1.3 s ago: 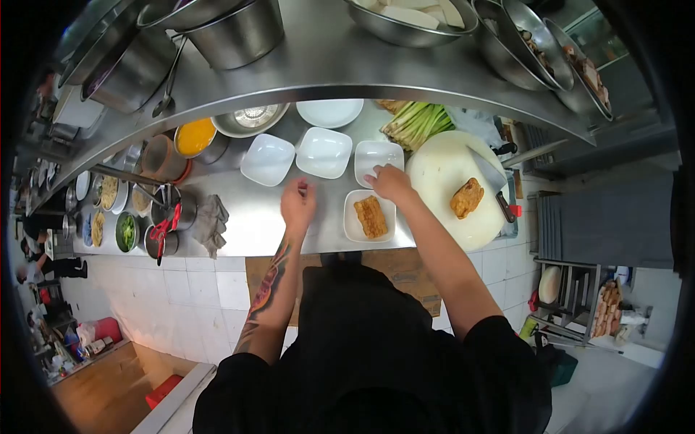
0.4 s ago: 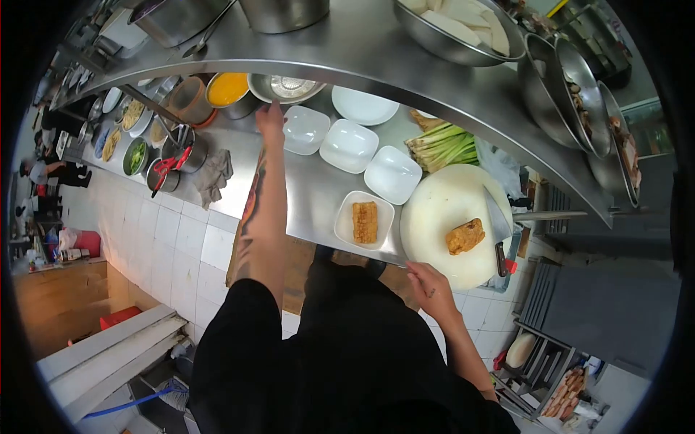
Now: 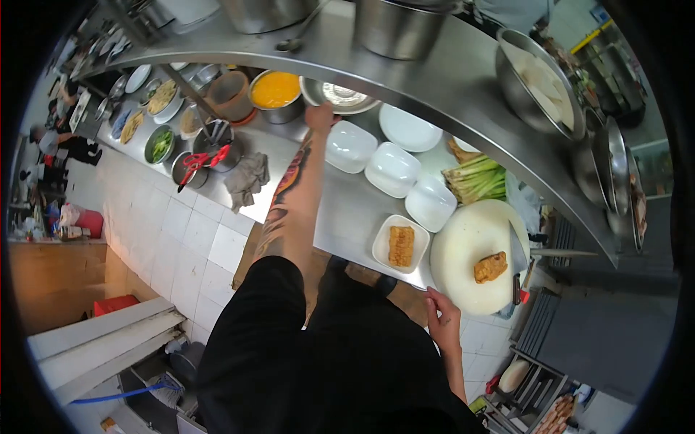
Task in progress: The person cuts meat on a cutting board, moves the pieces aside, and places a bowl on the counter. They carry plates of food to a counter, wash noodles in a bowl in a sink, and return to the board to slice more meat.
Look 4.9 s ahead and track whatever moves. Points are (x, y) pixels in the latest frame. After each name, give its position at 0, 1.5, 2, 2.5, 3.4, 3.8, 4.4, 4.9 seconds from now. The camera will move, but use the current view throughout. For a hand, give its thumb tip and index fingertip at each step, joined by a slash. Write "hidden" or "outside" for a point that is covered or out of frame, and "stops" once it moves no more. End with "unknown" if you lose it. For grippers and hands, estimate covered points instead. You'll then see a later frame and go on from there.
steel colander bowl: (341, 94) (285, 142) stops
kitchen knife: (518, 260) (518, 260) (518, 260) (521, 261) (513, 273) (502, 264) (510, 275) (495, 262)
left hand: (329, 99)/(332, 100) (387, 173)/(388, 159) (419, 146)/(423, 140) (385, 195)/(389, 182) (496, 279)/(505, 272) (493, 279)/(504, 273) (489, 280)/(500, 274) (487, 281)/(497, 276)
right hand: (430, 297)/(429, 289) (459, 299)/(459, 290) (472, 313)/(472, 305) (525, 298)/(527, 295) (534, 298)/(536, 292) (526, 288)/(529, 287) (530, 298)/(534, 297) (521, 286)/(520, 287)

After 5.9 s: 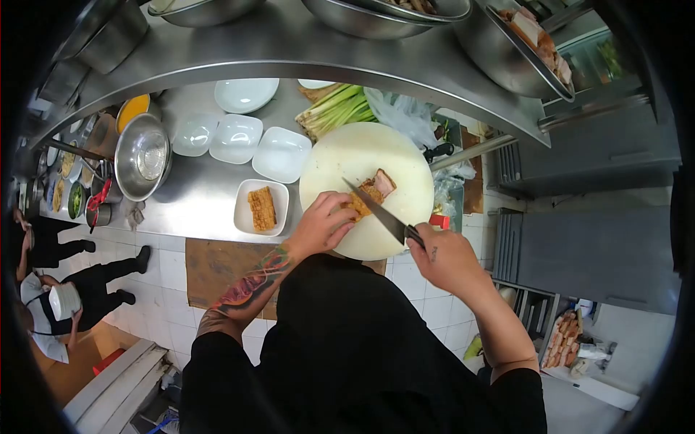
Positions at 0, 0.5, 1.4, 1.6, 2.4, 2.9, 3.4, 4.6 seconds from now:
kitchen knife: (386, 216) (355, 194) (362, 203) (364, 209) (421, 178) (427, 178) stops
browned pork end piece: hidden hidden hidden hidden (349, 212) (356, 176) (361, 144) (361, 144)
pork belly slice: hidden hidden hidden hidden hidden hidden (366, 199) (328, 163)
left hand: (351, 222)/(355, 211) (350, 219)/(355, 211) (351, 221)/(357, 214) (352, 221)/(356, 214) (355, 225)/(347, 203) (353, 149)/(373, 148) (366, 211)/(364, 188) (336, 220)/(357, 213)
right hand: (413, 240)/(424, 237) (386, 219)/(396, 220) (383, 229)/(394, 231) (382, 237)/(394, 235) (422, 210)/(427, 190) stops

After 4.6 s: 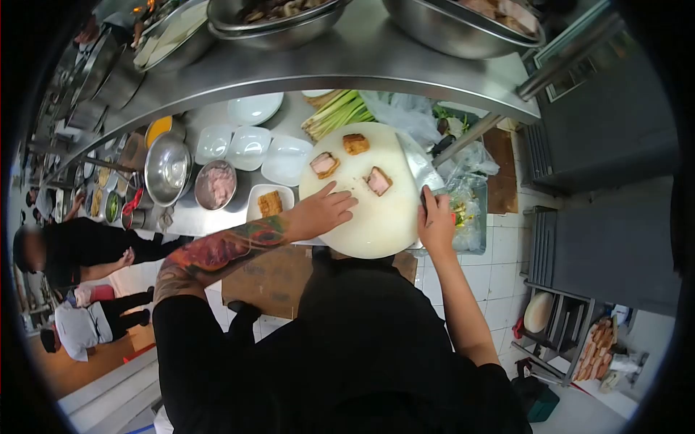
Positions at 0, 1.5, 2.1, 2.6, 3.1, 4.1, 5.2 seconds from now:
kitchen knife: (421, 177) (423, 183) (420, 197) (424, 201) (419, 213) (411, 213) (393, 198)
roast pork belly block: (378, 181) (383, 200) (394, 200) (390, 199) (394, 198) stops
left hand: (330, 218)/(349, 211) (386, 218)/(383, 189) (397, 211)/(396, 183) (393, 206)/(389, 190) (394, 205)/(394, 198) (389, 207)/(390, 200) (379, 209)/(381, 201)
right hand: (424, 205)/(427, 184) (431, 212)/(435, 192) (433, 224)/(435, 204) (442, 226)/(444, 211) (446, 243)/(449, 230) (433, 239)/(442, 237) (411, 220)/(419, 215)

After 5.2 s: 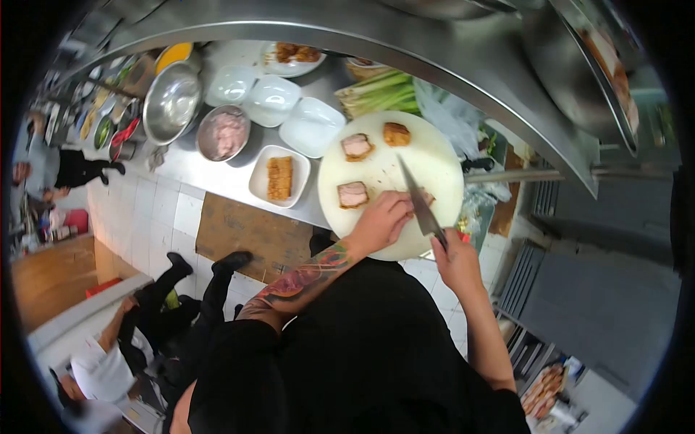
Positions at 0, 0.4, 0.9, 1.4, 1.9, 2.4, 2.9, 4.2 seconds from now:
kitchen knife: (422, 208) (452, 215) (458, 207) (454, 204) (460, 215) (459, 187) (473, 212) (474, 223)
roast pork belly block: (420, 200) (416, 202) (416, 202) (416, 202) (419, 203) (416, 206) (412, 210) (444, 173)
left hand: (406, 215)/(411, 208) (273, 114)/(259, 98) (308, 169)/(317, 164) (394, 239)/(399, 228) (412, 221)/(422, 198) (430, 206)/(434, 196) (409, 217)/(440, 205) (430, 180)/(459, 162)
right hand: (435, 238)/(443, 234) (454, 243)/(454, 246) (456, 239)/(456, 235) (453, 237)/(457, 233) (463, 245)/(468, 236) (457, 221)/(468, 205) (467, 248)/(480, 233) (470, 263)/(477, 245)

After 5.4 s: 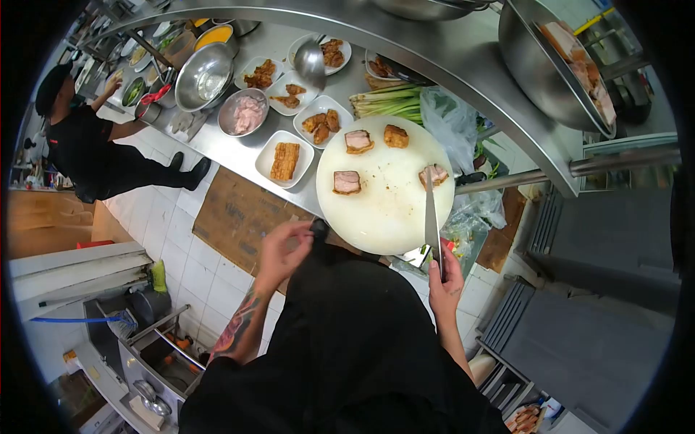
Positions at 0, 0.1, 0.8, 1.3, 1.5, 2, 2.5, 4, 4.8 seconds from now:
kitchen knife: (432, 222) (429, 220) (410, 206) (389, 197) (386, 200) (355, 203) (337, 199) (225, 78) (225, 78)
white square dish: (323, 122) (323, 122) (323, 122) (323, 122) (323, 122) (323, 122) (323, 122) (318, 124) (290, 81)
left hand: (308, 237)/(307, 221) (280, 247)/(275, 228) (286, 185)/(284, 175) (251, 163)/(248, 157) (256, 168)/(256, 162) (259, 165)/(260, 157) (240, 185)/(241, 177) (247, 163)/(254, 159) (262, 163)/(271, 157)
right hand: (432, 261)/(441, 243) (433, 258)/(441, 239) (424, 248)/(430, 240) (421, 245)/(427, 240) (421, 246)/(427, 240) (400, 257)/(413, 241) (376, 246)/(395, 230) (326, 146)/(328, 146) (319, 78)/(328, 81)

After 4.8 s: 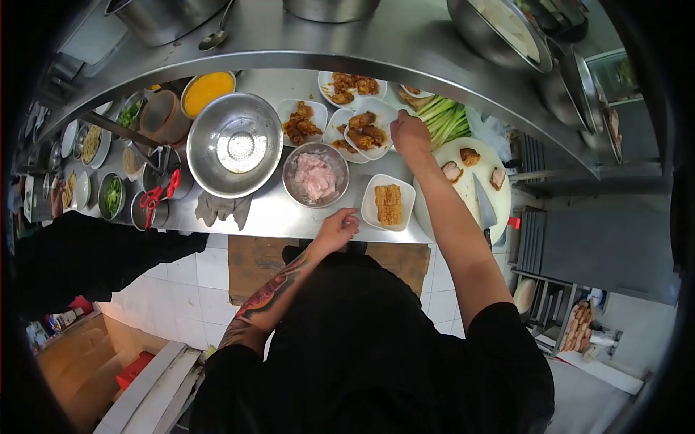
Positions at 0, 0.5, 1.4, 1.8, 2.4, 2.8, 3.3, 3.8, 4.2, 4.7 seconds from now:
white square dish: (371, 128) (377, 128) (388, 132) (390, 131) (393, 130) (393, 126) (400, 126) (403, 121) (406, 116) (409, 111)
left hand: (357, 220)/(356, 208) (312, 233)/(314, 226) (315, 230)/(318, 222) stops
right hand: (395, 118)/(401, 119) (396, 113)/(402, 114) (408, 119)/(412, 117) (410, 121)/(414, 119) (413, 124)/(417, 124) (413, 122)/(418, 123) (422, 129)/(422, 126) (407, 65)/(407, 61) (408, 64)/(409, 63) (421, 131)/(419, 133)

